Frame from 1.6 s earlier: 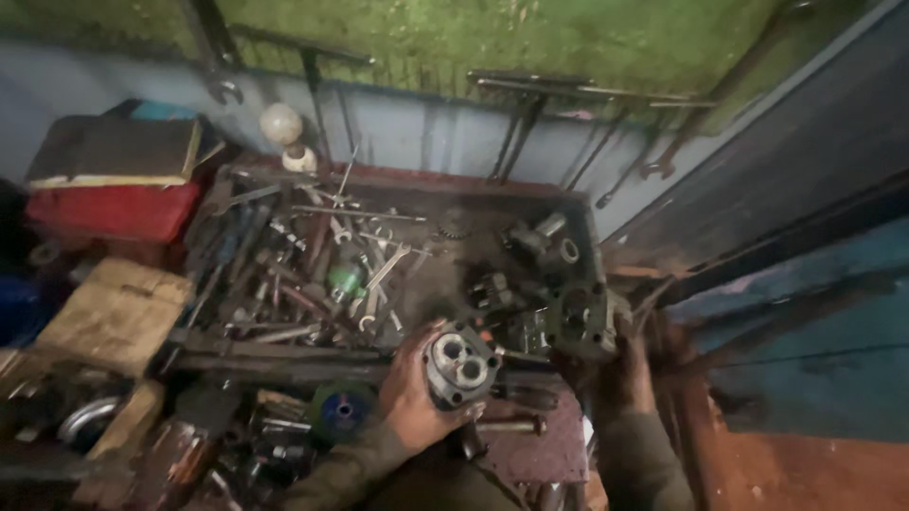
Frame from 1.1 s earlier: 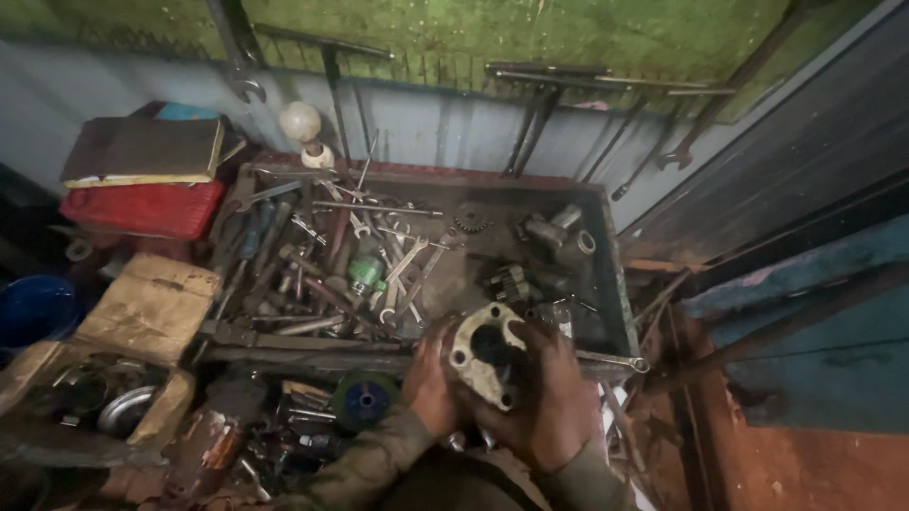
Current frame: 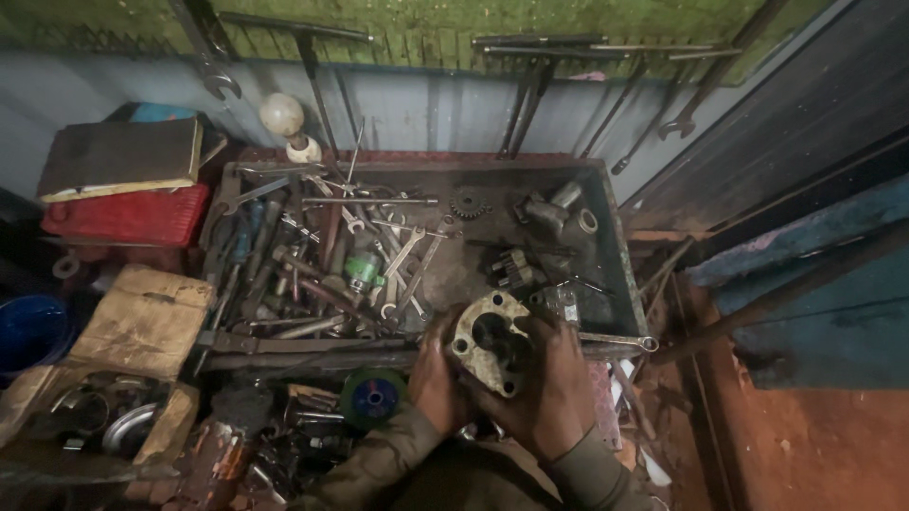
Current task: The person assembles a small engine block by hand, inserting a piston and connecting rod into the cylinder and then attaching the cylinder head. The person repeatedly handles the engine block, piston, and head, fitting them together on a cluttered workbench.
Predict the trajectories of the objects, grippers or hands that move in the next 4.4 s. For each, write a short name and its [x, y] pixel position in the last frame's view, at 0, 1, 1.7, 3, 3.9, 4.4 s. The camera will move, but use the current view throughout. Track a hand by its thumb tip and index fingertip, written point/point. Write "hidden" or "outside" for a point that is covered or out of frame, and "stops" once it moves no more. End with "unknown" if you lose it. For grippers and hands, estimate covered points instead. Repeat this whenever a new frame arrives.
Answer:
metal block housing with figure-eight bore: [494, 343] [486, 340] [519, 309] [546, 338] [545, 364] [544, 365]
left hand: [479, 369]/[446, 311] [486, 379]/[451, 316] [484, 368]/[468, 305] [494, 389]/[471, 289] [482, 383]/[492, 339] [504, 416]/[505, 356]
right hand: [473, 381]/[525, 313] [467, 390]/[500, 333] [514, 345]/[537, 286] [593, 304]/[543, 304] [585, 324]/[534, 327] [595, 320]/[541, 322]

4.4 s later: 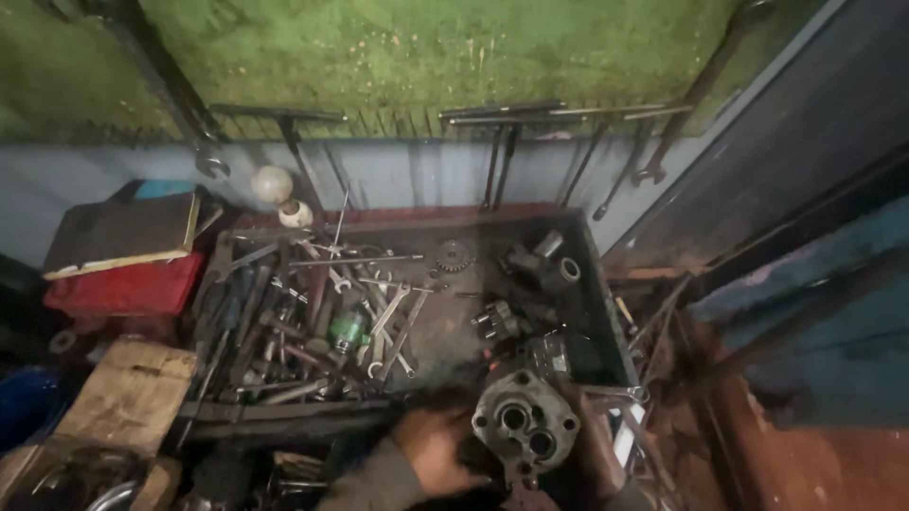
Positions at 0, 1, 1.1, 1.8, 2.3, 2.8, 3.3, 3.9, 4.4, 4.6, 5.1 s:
metal block housing with figure-eight bore: [525, 422] [462, 374] [463, 372] [447, 377] [448, 393] [445, 397] [449, 391] [446, 402] [441, 390] [443, 392] [459, 402]
left hand: [490, 477]/[489, 412] [467, 439]/[451, 333] [455, 431]/[450, 333] [472, 442]/[439, 333] [479, 450]/[449, 340] [473, 452]/[443, 340] [479, 449]/[442, 342] [474, 457]/[440, 350] [468, 444]/[424, 341] [469, 447]/[430, 336] [465, 457]/[419, 338]
right hand: [572, 372]/[522, 375] [492, 391]/[489, 343] [467, 395]/[471, 345] [462, 389]/[465, 336] [457, 406]/[456, 358] [467, 392]/[454, 364] [457, 404]/[454, 340] [456, 419]/[457, 360] [452, 412]/[445, 346] [459, 412]/[451, 349] [502, 396]/[496, 344]

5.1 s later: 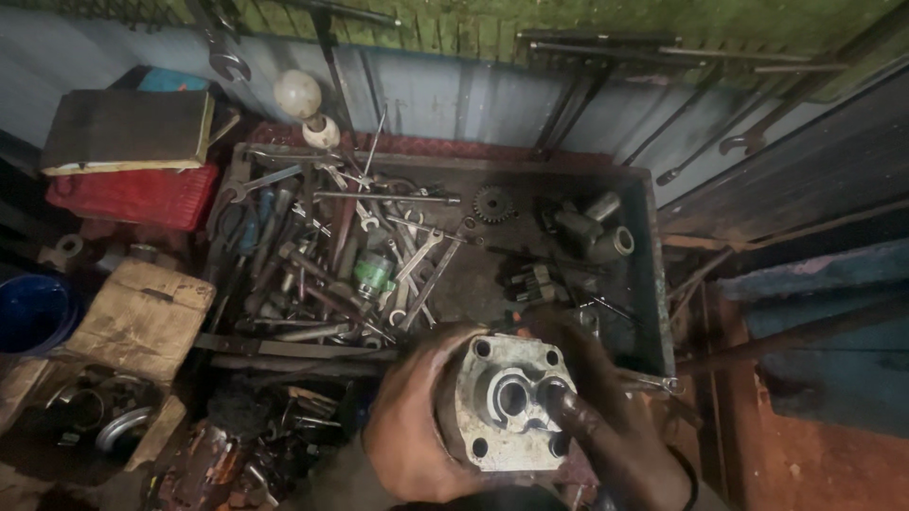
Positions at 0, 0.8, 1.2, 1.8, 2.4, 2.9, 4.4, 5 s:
metal block housing with figure-eight bore: [511, 402] [511, 385] [494, 366] [499, 352] [505, 347] [503, 343] [498, 343] [458, 355]
left hand: [519, 475]/[478, 327] [512, 418]/[482, 312] [470, 350]/[470, 297] [503, 380]/[503, 314] [491, 381]/[505, 322] [473, 330]/[465, 276] [469, 317]/[450, 274] [420, 309]/[469, 284]
right hand: [561, 401]/[553, 332] [554, 387]/[543, 336] [545, 366]/[532, 310] [540, 323]/[535, 304] [533, 322]/[531, 304] [553, 314]/[537, 298] [532, 348]/[531, 282] [445, 422]/[466, 330]

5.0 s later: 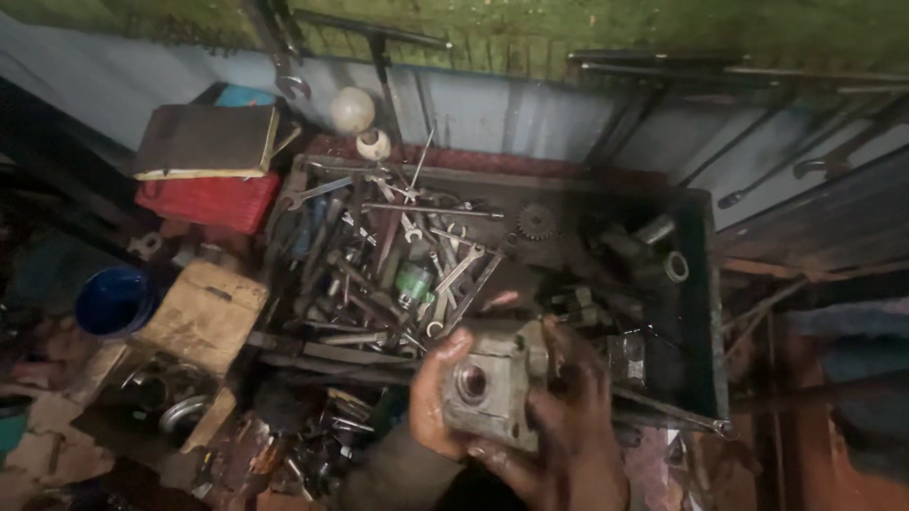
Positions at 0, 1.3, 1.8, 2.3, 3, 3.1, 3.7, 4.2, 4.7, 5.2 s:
metal block housing with figure-eight bore: [491, 383] [483, 384] [574, 355] [609, 383] [626, 400] [618, 389] [590, 386] [603, 325] [660, 410] [603, 425]
metal head cover with four bolt holes: hidden hidden hidden hidden [518, 462] [518, 461] [518, 462] [535, 420] [535, 412] [533, 412]
left hand: [456, 334]/[508, 311] [434, 346]/[490, 315] [509, 377]/[504, 318] [488, 449]/[545, 445] [479, 456]/[537, 426] [489, 457]/[542, 427] [507, 431]/[522, 420] [510, 466]/[506, 375] [520, 457]/[522, 370] [525, 447]/[537, 392]
right hand: [474, 450]/[501, 359] [497, 426]/[520, 336] [607, 394]/[628, 344] [637, 402]/[609, 381] [650, 424]/[622, 395] [632, 417]/[604, 387] [612, 402]/[587, 377] [621, 340]/[558, 332] [629, 423]/[624, 378] [645, 438]/[647, 377]

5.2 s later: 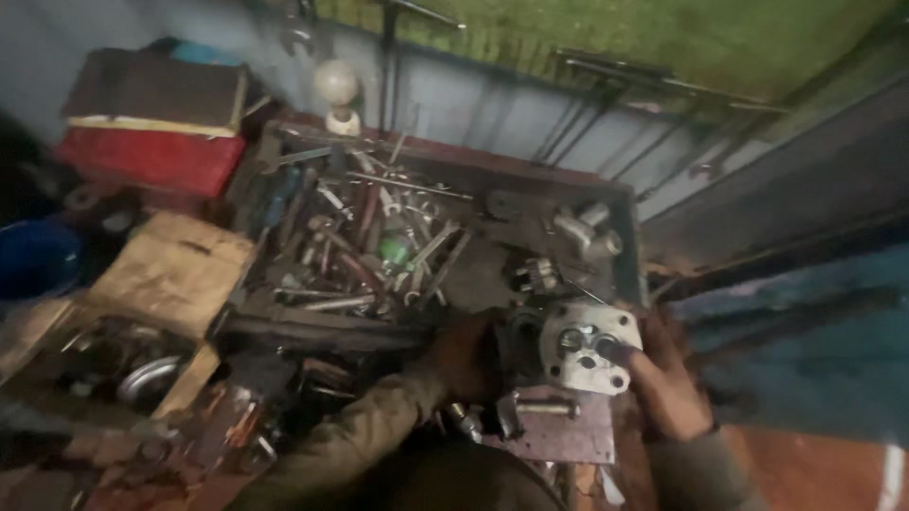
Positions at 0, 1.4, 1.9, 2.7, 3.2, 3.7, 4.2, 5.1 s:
metal block housing with figure-eight bore: [585, 348] [528, 347] [526, 344] [532, 360] [524, 369] [535, 359] [540, 348] [522, 342]
metal head cover with four bolt holes: [521, 348] [488, 358] [493, 352] [493, 367] hidden hidden hidden hidden
left hand: [516, 376]/[523, 332] [503, 397]/[497, 321] [506, 395]/[487, 304] [517, 413]/[500, 310] [524, 409]/[531, 336] [508, 312]/[531, 336] [524, 382]/[530, 311] [523, 394]/[520, 309]
right hand: [624, 348]/[617, 310] [509, 369]/[561, 304] [515, 366]/[557, 303] [514, 382]/[567, 319] [517, 325]/[532, 289] [556, 364]/[564, 342] [538, 382]/[542, 353] [524, 359]/[524, 338]

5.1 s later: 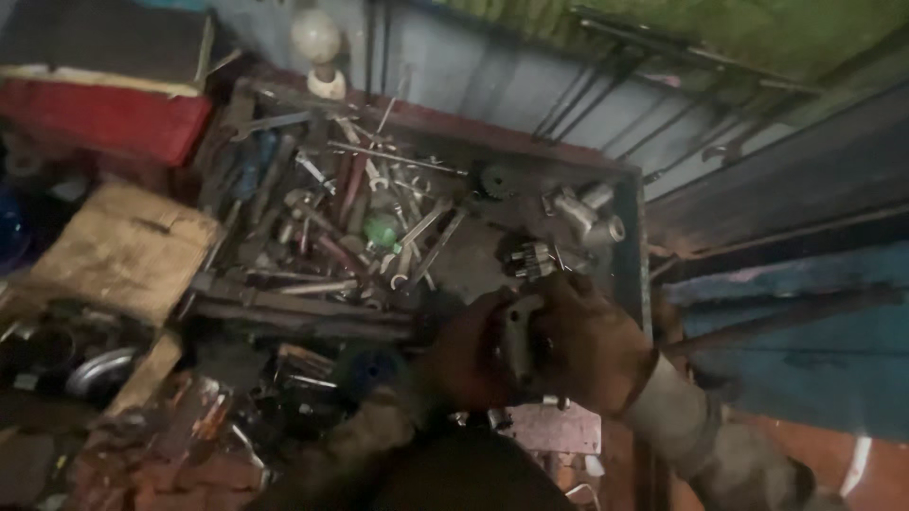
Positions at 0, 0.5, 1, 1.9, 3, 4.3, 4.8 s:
metal block housing with figure-eight bore: [528, 341] [523, 348] [540, 343] [540, 334] [543, 332] [543, 347] [465, 277]
small metal piston-like insert: hidden hidden hidden [597, 313] [574, 312] [535, 276] [541, 283]
left hand: [530, 398]/[525, 304] [527, 377]/[521, 299] [517, 308]/[541, 300] [546, 392]/[519, 285] [554, 389]/[538, 301] [548, 407]/[533, 307] [442, 286]/[445, 247]
right hand: [531, 360]/[530, 336] [531, 363]/[528, 327] [571, 339]/[563, 305] [604, 333]/[588, 314] [587, 319]/[561, 305] [525, 295]/[516, 276] [521, 302]/[533, 255]

